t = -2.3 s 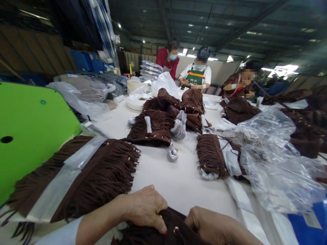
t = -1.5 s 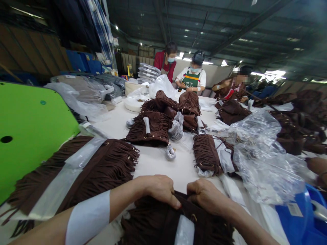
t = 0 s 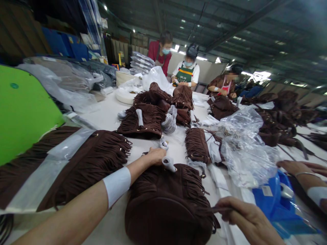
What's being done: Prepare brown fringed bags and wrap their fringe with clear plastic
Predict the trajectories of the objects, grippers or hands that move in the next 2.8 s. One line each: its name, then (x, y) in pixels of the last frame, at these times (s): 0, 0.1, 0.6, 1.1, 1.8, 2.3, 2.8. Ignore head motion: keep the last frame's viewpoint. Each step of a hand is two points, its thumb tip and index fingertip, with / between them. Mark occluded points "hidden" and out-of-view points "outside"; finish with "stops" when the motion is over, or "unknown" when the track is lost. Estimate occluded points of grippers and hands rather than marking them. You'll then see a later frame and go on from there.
left hand: (169, 165)/(164, 162) (168, 165)/(163, 162) (155, 171)/(159, 166) (139, 206)/(137, 201) (141, 195)/(142, 190) (160, 215)/(181, 189) (164, 217)/(168, 213)
right hand: (225, 211)/(215, 213) (229, 204)/(218, 194) unknown

